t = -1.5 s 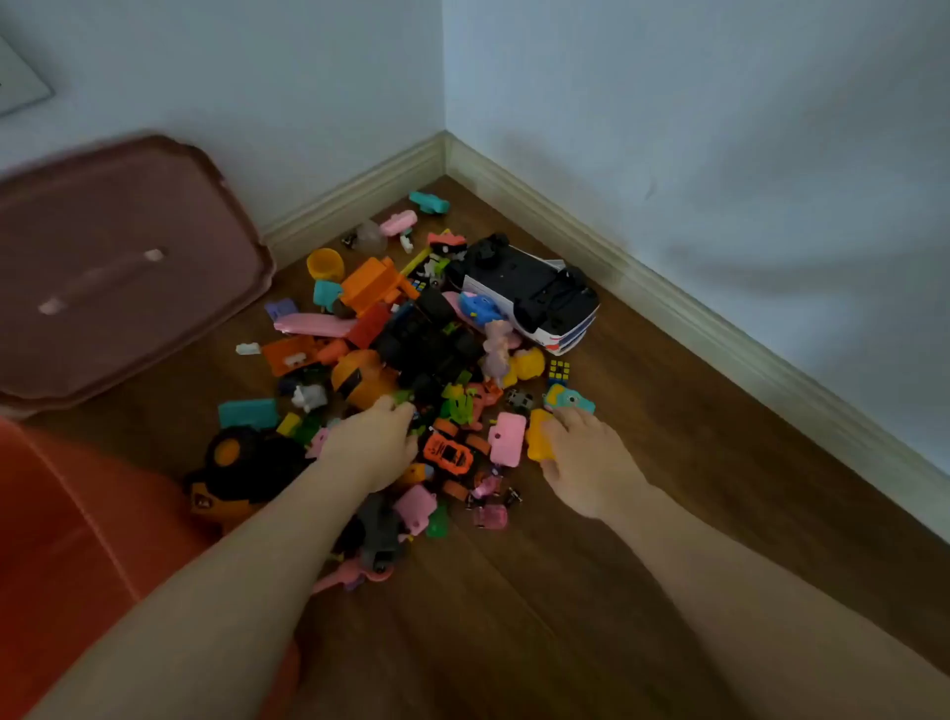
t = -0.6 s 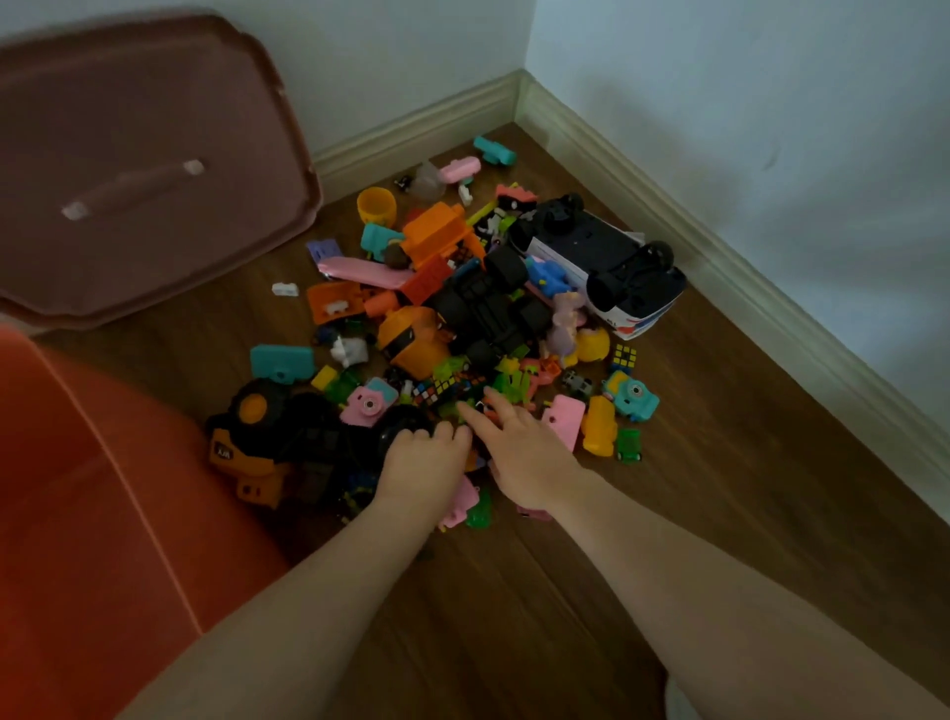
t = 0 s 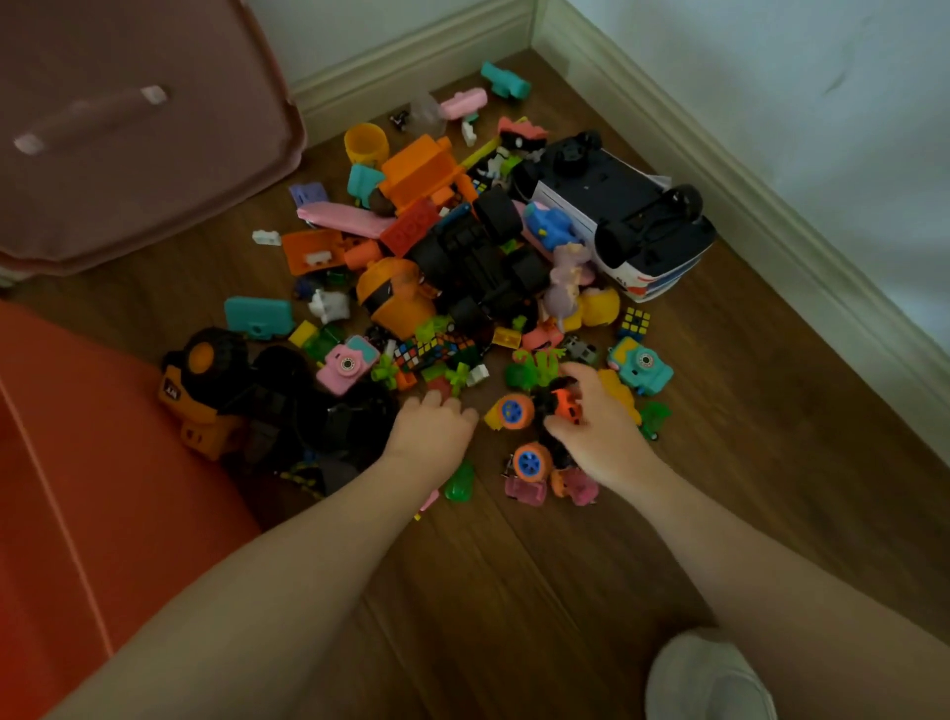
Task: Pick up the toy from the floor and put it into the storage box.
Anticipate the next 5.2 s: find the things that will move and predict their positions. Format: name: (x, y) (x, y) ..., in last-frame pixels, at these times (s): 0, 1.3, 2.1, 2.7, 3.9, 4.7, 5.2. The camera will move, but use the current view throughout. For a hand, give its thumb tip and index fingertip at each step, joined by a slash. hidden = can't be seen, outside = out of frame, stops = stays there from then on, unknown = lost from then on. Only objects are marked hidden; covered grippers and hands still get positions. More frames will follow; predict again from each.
small orange monster car: (543, 422) (73, 525) stops
black and yellow toy truck: (275, 408) (275, 408) (275, 408) (299, 393) outside outside outside
pink toy camera: (346, 365) hidden hidden (373, 385) outside (31, 437) (88, 485)
left hand: (460, 425)/(460, 408) outside (295, 389)/(292, 343) (419, 470)/(360, 411) outside outside/(10, 489) (246, 459)/(266, 385)
right hand: (544, 412)/(557, 356) outside (345, 362)/(342, 351) (394, 392)/(356, 346) outside (221, 360)/(229, 358) (356, 482)/(294, 452)

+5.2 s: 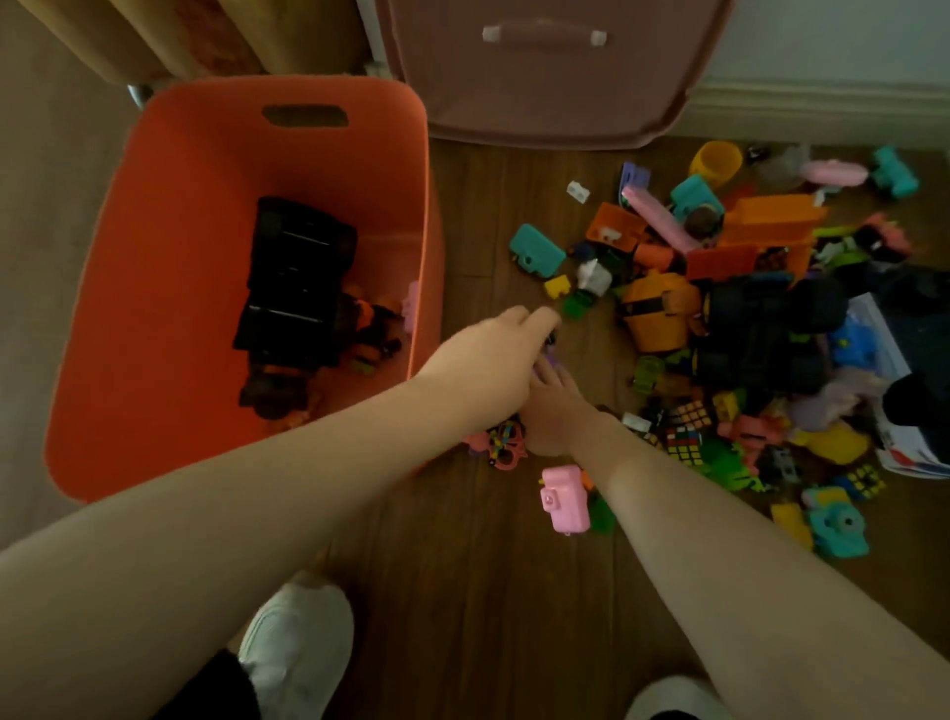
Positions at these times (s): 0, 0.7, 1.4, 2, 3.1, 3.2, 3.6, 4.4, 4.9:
pink toy camera: (564, 499) (564, 499) (564, 499) (564, 499) (564, 499) (564, 499) (565, 505) (513, 615) (513, 615)
pink toy scissors: (497, 447) (511, 445) (598, 340) (331, 332) hidden hidden hidden hidden (329, 466)
handful of purple and green small toys: hidden hidden (642, 332) (350, 243) hidden hidden hidden (385, 299) (385, 299)
blue toy camera: (531, 395) (531, 395) (580, 407) hidden hidden hidden (556, 403) (499, 342) (437, 277)
small puzzle cube: hidden hidden hidden hidden hidden hidden hidden (657, 436) (554, 296)
left hand: (509, 361)/(550, 317) (484, 448)/(502, 378) (604, 375)/(595, 363) (336, 373)/(344, 355) (596, 407)/(614, 357) (587, 422)/(609, 362) (601, 507)/(600, 396) (557, 442)/(553, 423) (476, 294)/(474, 281)
right hand: (523, 423)/(493, 368) (597, 420)/(604, 379) (639, 305)/(617, 312) (325, 202)/(326, 240) (664, 424)/(657, 381) (648, 426)/(645, 368) (619, 486)/(602, 398) (661, 401)/(664, 400) (539, 232)/(514, 269)

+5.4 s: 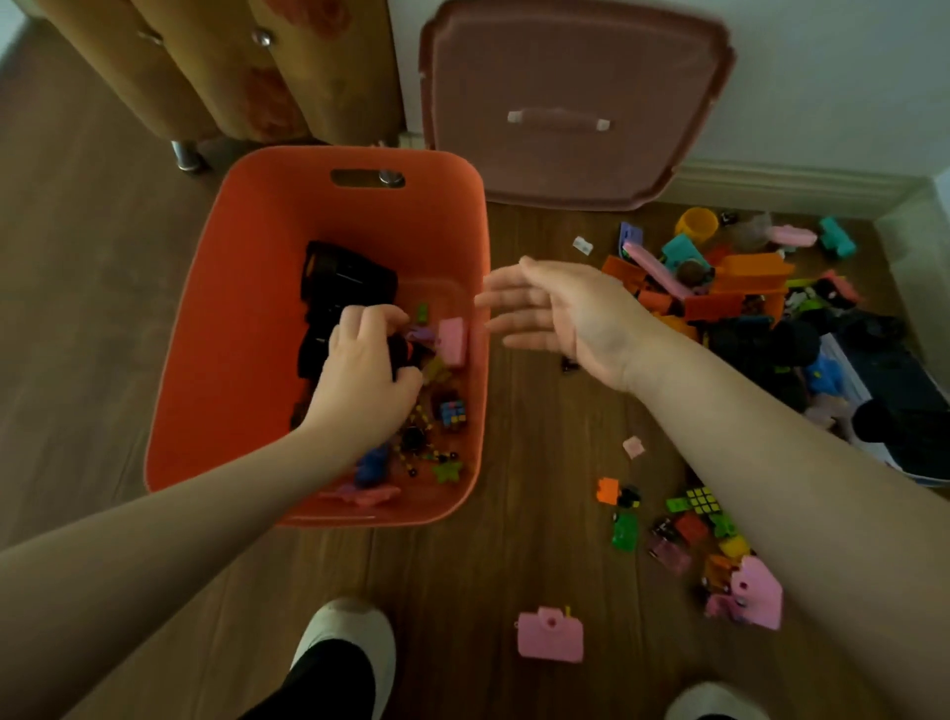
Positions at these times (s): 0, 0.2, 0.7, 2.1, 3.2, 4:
green and orange toy blocks: (620, 515) (620, 515) (621, 521) (431, 314) hidden hidden
small puzzle cube: hidden hidden hidden hidden (694, 445) (722, 457)
left hand: (407, 363)/(406, 316) (515, 422)/(532, 409) (579, 605)/(600, 551) (376, 386)/(363, 359) (612, 461)/(644, 445) (692, 477)/(712, 437)
right hand: (523, 257)/(484, 281) (562, 330)/(546, 335) (630, 551)/(585, 482) (408, 306)/(419, 283) (684, 509)/(650, 462) (766, 458)/(768, 462)

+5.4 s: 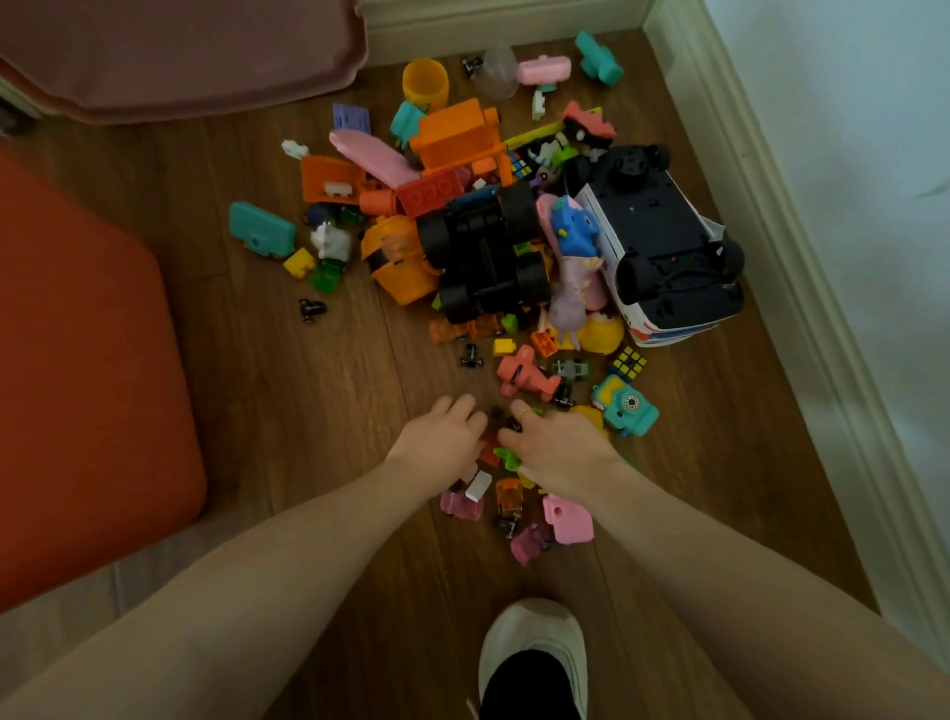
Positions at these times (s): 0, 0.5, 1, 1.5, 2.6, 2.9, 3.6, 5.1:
small puzzle cube: hidden (409, 392) outside hidden hidden hidden hidden hidden
puzzle cube with green plastic leaf: (508, 450) (501, 436) (108, 314) outside hidden hidden hidden hidden
orange toy mixer drum: (399, 258) (399, 258) (399, 258) hidden (406, 246) (412, 261) (167, 253) (25, 533)
orange toy excavator with black wheels: (478, 233) (478, 233) (478, 233) (478, 233) (492, 197) (497, 196) (268, 83) outside
left hand: (484, 433)/(481, 410) (409, 353)/(430, 360) outside outside (429, 305)/(419, 208) (420, 296)/(413, 226) (109, 225)/(90, 130) outside
right hand: (519, 445)/(499, 425) (507, 426)/(498, 415) outside outside (447, 305)/(495, 197) (449, 278)/(500, 196) (279, 79)/(328, 82) outside

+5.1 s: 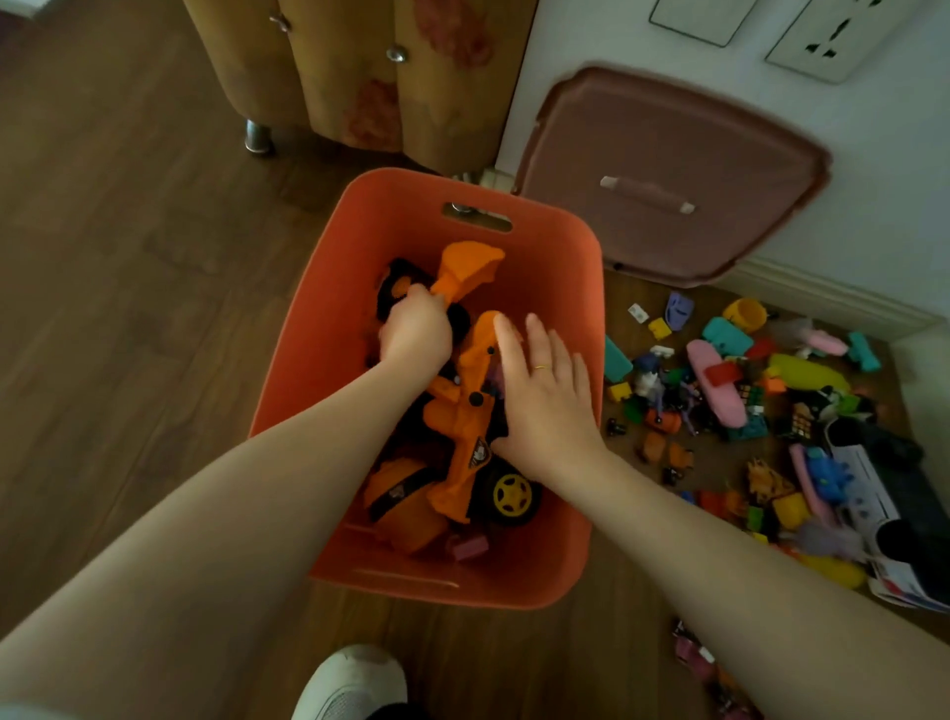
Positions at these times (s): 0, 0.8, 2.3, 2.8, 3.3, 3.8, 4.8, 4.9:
orange toy excavator with black wheels: (475, 408) (483, 383) (475, 320) stops
white toy police car: (888, 512) (888, 512) (888, 512) (888, 512) (876, 501) (843, 505) (807, 434) (800, 416)
pink handheld water game: (715, 383) (715, 383) (715, 383) (715, 383) (715, 383) (734, 380) (822, 423) (818, 435)
left hand: (429, 301)/(421, 296) (437, 288)/(425, 267) (459, 306)/(450, 281) (650, 362)/(667, 345) (799, 467)/(801, 427) (747, 450)/(757, 393) (777, 351)/(778, 345) (767, 358)/(775, 352)
right hand: (502, 428)/(501, 308) (517, 371)/(493, 289) (470, 342)/(508, 308) (723, 384)/(693, 382) (915, 523)/outside (845, 520)/(931, 484) (875, 456)/(889, 417) (877, 440)/(863, 398)

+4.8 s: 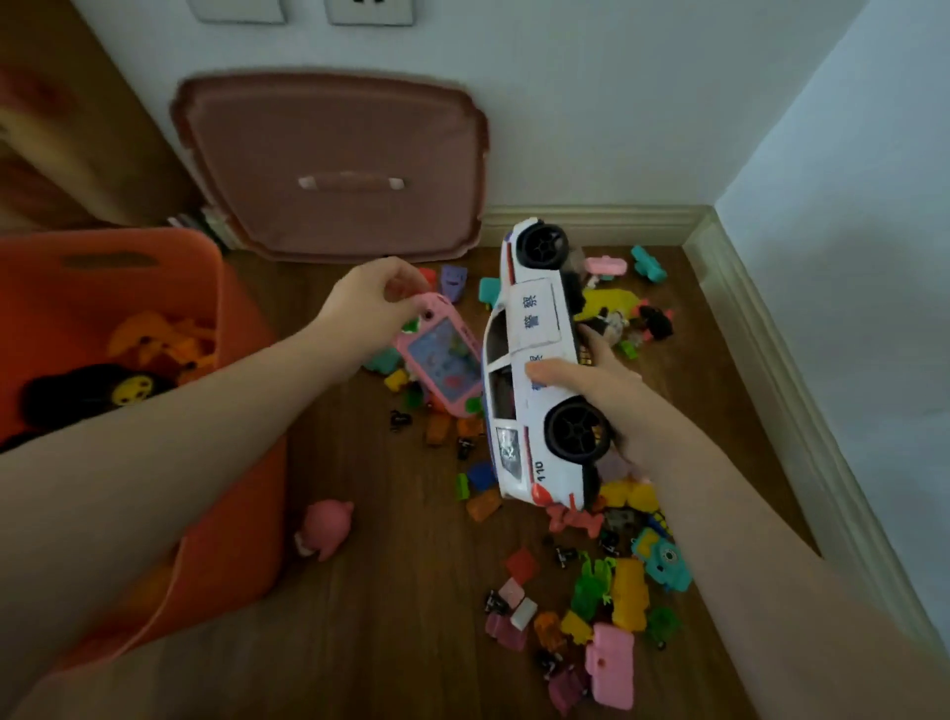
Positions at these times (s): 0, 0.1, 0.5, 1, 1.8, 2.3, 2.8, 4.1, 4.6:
white toy police car: (542, 364) (510, 351) (102, 398) (19, 421) (49, 421) (26, 427) outside (6, 498) outside
pink handheld water game: (442, 356) (390, 373) outside outside outside outside outside outside outside
left hand: (428, 296)/(428, 290) (391, 308)/(393, 300) outside outside (30, 355)/(75, 316) outside outside/(8, 394) outside outside
right hand: (527, 370)/(558, 324) (493, 356)/(520, 315) (66, 351)/(91, 372) outside/(77, 366) outside/(116, 344) (114, 360)/(160, 368) outside/(153, 404) outside/(114, 392) (93, 322)/(53, 364)

